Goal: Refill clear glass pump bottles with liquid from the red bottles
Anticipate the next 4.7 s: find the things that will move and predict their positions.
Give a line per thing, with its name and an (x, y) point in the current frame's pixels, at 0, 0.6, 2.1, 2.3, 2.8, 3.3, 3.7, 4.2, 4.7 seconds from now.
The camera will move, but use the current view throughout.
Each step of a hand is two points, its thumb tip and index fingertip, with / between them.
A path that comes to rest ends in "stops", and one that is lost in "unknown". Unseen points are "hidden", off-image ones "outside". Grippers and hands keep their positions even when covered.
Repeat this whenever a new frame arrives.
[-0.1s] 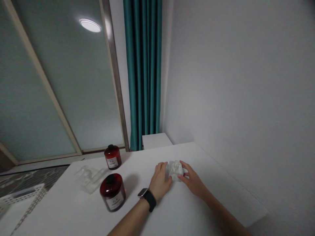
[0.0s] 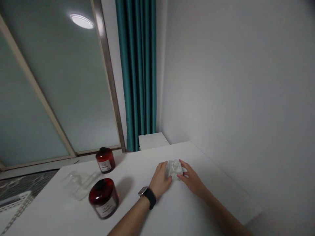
clear glass pump bottle: (175, 170) (182, 151) (188, 140) (188, 140) (191, 141) stops
left hand: (169, 177)/(170, 162) (181, 160)/(178, 150) (186, 147)/(182, 137) (187, 147)/(183, 137) (186, 148)/(182, 140) (183, 158)/(182, 156) (173, 154)/(172, 152) (150, 149)/(149, 146) (93, 168)/(100, 164)
right hand: (179, 175)/(178, 161) (185, 155)/(185, 149) (197, 150)/(197, 147) (197, 150)/(197, 147) (196, 150)/(196, 147) (196, 151)/(194, 147) (189, 153)/(187, 149) (164, 157)/(162, 150) (117, 181)/(113, 179)

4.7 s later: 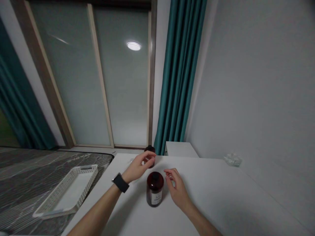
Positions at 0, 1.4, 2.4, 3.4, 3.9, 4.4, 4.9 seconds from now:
red bottle with white label: (155, 189) (159, 188) (160, 190) (162, 193) stops
small black bottle cap: (155, 176) (160, 176) (161, 176) stops
left hand: (155, 159)/(157, 157) (158, 186)/(157, 173) (158, 188)/(162, 176) (159, 191)/(160, 177) stops
right hand: (167, 176)/(163, 173) (159, 175)/(161, 164) (164, 179)/(167, 164) (167, 181)/(168, 167) (167, 181)/(166, 170) (168, 180)/(168, 168) (163, 181)/(163, 174)

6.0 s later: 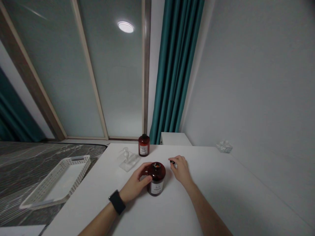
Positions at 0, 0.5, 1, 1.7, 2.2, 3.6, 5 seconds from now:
red bottle with white label: (156, 179) (156, 179) (156, 179) (156, 179) (156, 177) (157, 155) (157, 155)
clear glass pump bottle: (129, 161) (129, 161) (129, 161) (129, 161) (128, 159) (139, 168) (154, 183)
translucent white pump head with tube: (125, 152) (125, 152) (125, 152) (125, 152) (126, 153) (137, 159) (155, 172)
left hand: (153, 176)/(154, 165) (153, 176)/(154, 165) (148, 170)/(152, 165) (118, 154)/(108, 145) (129, 162)/(122, 158) (136, 172)/(135, 163) (152, 190)/(151, 175)
right hand: (172, 163)/(169, 159) (173, 164)/(171, 156) (167, 164)/(164, 160) (156, 177)/(160, 158) (156, 174)/(160, 158) (158, 150)/(162, 139) (153, 177)/(155, 176)

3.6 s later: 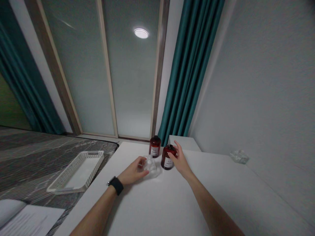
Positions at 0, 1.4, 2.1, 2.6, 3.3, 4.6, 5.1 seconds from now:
clear glass pump bottle: (151, 168) (165, 185) stops
translucent white pump head with tube: (149, 159) (167, 174) stops
left hand: (148, 172)/(147, 163) (164, 192)/(163, 176) (164, 191)/(163, 175) (162, 190)/(163, 172) (164, 189)/(161, 174) (160, 188)/(162, 174) (161, 188)/(162, 174)
right hand: (170, 153)/(174, 142) (165, 178)/(167, 178) (168, 180)/(169, 176) (168, 181)/(167, 175) (167, 181)/(168, 173) (170, 179)/(166, 173) (165, 183)/(165, 172)

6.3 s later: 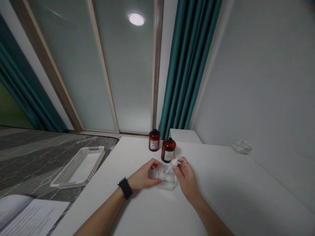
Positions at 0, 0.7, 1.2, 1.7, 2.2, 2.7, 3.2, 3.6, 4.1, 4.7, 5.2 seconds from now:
translucent white pump head with tube: (175, 162) (180, 158) (182, 157) (188, 155) (198, 153) (198, 154) (198, 155) (197, 157) (196, 157) (193, 161) (195, 164)
right hand: (175, 165)/(172, 160) (178, 161)/(177, 159) (180, 160)/(176, 158) (187, 158)/(185, 155) (196, 152)/(197, 151) (194, 155)/(198, 149) (194, 155)/(197, 151) (193, 155)/(195, 153) (195, 158)/(195, 154) (193, 165)/(191, 156) (196, 169)/(190, 159)

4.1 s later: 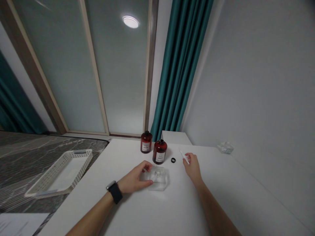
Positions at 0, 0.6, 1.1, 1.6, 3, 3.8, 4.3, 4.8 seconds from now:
red bottle with white label: (159, 152) (159, 152) (159, 152) (159, 152) (159, 152) (159, 152) (162, 163) (166, 173)
clear glass pump bottle: (157, 179) (157, 179) (158, 179) (158, 178) (144, 165) (143, 165) (144, 166) (148, 170)
translucent white pump head with tube: (186, 158) (183, 162) (184, 165) (184, 162) (182, 160) stops
left hand: (151, 182)/(152, 170) (151, 182)/(152, 170) (151, 181)/(152, 170) (151, 181)/(152, 170) (140, 170)/(139, 158) (138, 169)/(138, 158) (139, 172)/(140, 159) (142, 176)/(145, 160)
right hand: (185, 159)/(185, 155) (183, 165)/(181, 157) (185, 170)/(180, 160) (183, 166)/(181, 157) (168, 163)/(167, 152) (157, 153)/(164, 143) (162, 166)/(166, 151) (169, 179)/(168, 158)

